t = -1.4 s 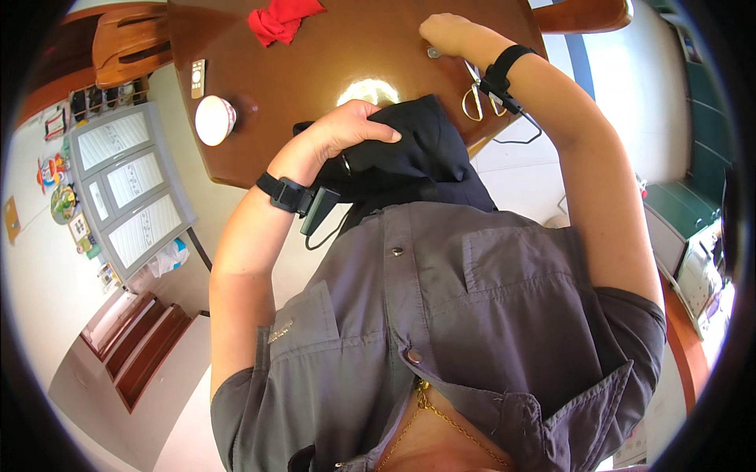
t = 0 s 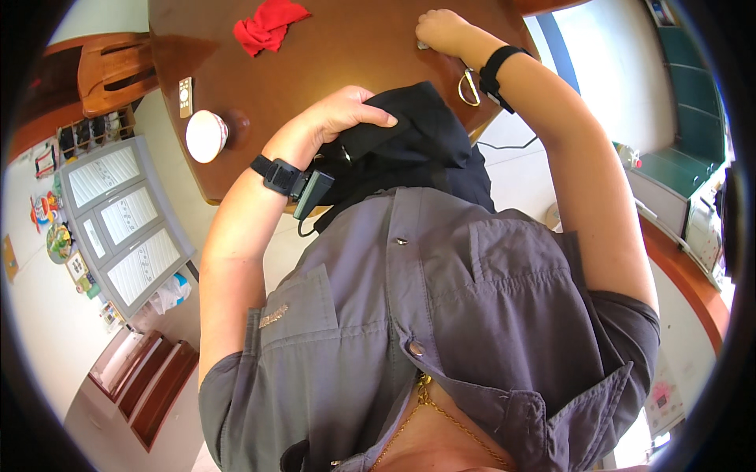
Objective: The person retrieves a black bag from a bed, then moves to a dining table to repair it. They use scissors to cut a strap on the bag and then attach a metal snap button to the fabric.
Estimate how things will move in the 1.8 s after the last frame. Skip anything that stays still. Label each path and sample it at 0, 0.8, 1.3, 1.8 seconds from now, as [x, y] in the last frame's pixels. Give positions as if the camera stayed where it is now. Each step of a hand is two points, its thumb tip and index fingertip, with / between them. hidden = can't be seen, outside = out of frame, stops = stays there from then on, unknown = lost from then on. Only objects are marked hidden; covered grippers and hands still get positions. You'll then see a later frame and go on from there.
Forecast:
right hand: [430, 39]/[429, 36] [429, 46]/[429, 40] [412, 61]/[411, 63] [417, 121]/[415, 121]

